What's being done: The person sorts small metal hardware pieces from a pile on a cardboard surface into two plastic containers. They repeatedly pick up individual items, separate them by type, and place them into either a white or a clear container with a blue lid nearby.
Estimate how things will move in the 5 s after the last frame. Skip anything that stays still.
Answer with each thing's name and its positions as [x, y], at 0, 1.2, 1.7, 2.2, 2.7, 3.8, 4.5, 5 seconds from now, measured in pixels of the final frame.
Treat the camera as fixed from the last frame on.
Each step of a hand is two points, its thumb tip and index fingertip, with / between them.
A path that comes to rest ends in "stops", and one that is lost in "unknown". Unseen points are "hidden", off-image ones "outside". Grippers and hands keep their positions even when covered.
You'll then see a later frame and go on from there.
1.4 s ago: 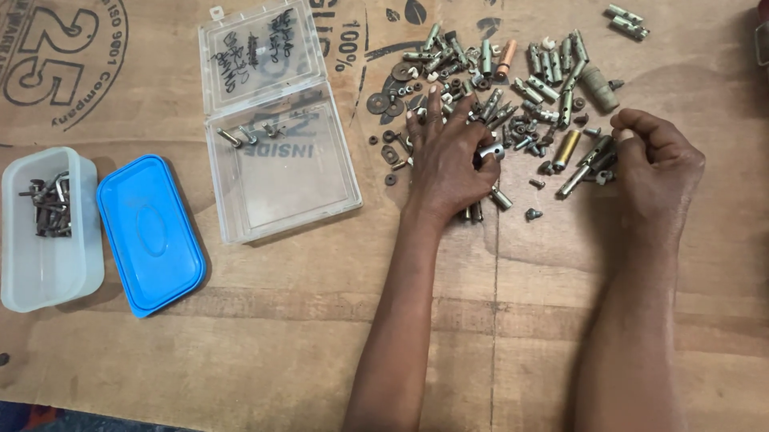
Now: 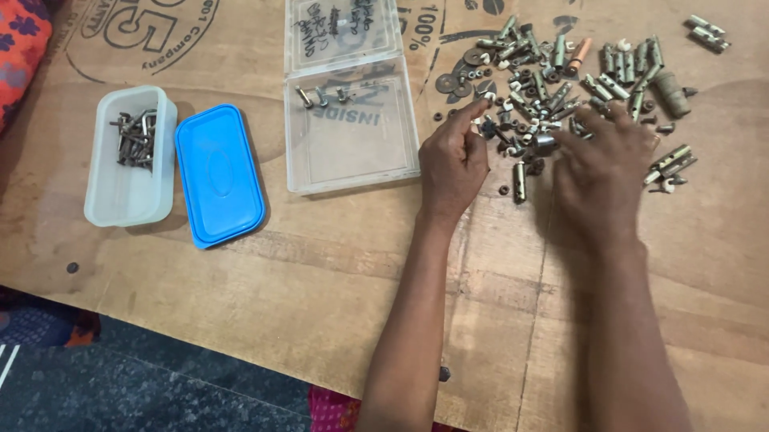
small silver bolt: hidden [519, 131] [460, 133] [353, 107] [339, 105] hidden [354, 96] [354, 96]
left hand: [471, 132]/[481, 100] [506, 138]/[510, 115] [459, 134]/[460, 104] [313, 105]/[310, 76] [295, 108]/[295, 90] [345, 107]/[347, 86] [475, 169]/[474, 125] [501, 166]/[500, 123]
right hand: [553, 145]/[543, 130] [525, 152]/[531, 138] [472, 131]/[465, 111] [358, 97]/[354, 91] [346, 97]/[341, 95] [372, 101]/[359, 91] [542, 155]/[532, 135] [562, 144]/[553, 129]

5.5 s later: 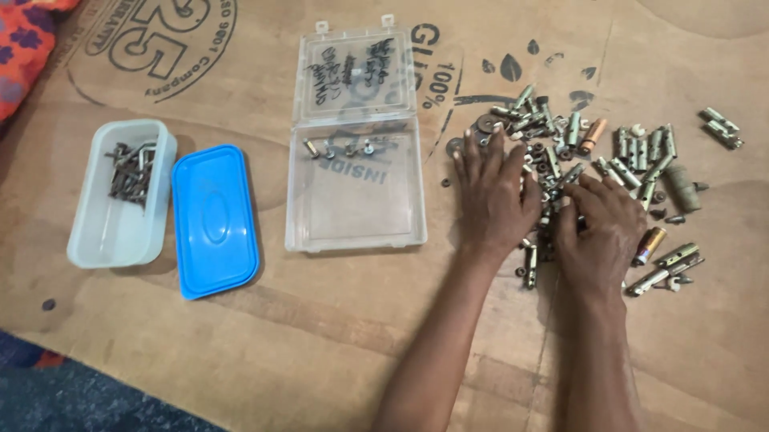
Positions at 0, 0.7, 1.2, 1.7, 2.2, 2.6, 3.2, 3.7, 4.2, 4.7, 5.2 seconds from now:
wide chrome socket: [568, 228] [568, 228] [568, 228] [568, 228] [588, 226] [590, 228] [585, 237] [581, 245] [594, 246] hidden hidden
left hand: [531, 177]/[520, 145] [532, 171]/[516, 145] [521, 182]/[516, 172] [542, 195]/[544, 171] [504, 163]/[516, 135] [513, 175]/[525, 151] [493, 168]/[512, 145] [484, 164]/[506, 134] [495, 157]/[512, 131] [501, 159]/[520, 135] [563, 186]/[573, 174]
right hand: [569, 201]/[568, 190] [581, 197]/[577, 183] [622, 205]/[607, 199] [589, 212]/[599, 193] [649, 206]/[642, 182] [649, 203]/[639, 186] [584, 203]/[586, 187] [617, 199]/[600, 185] [507, 212]/[512, 201] [526, 207]/[534, 195] [576, 192]/[586, 185]

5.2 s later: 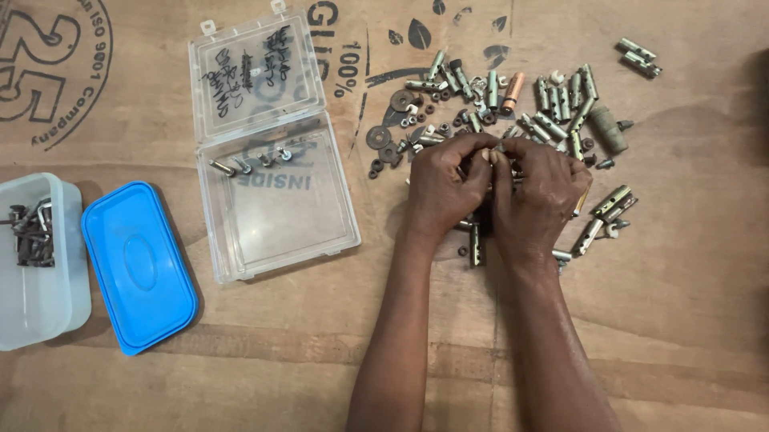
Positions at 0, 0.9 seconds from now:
right hand: [499, 156]/[507, 148] [482, 162]/[485, 148]

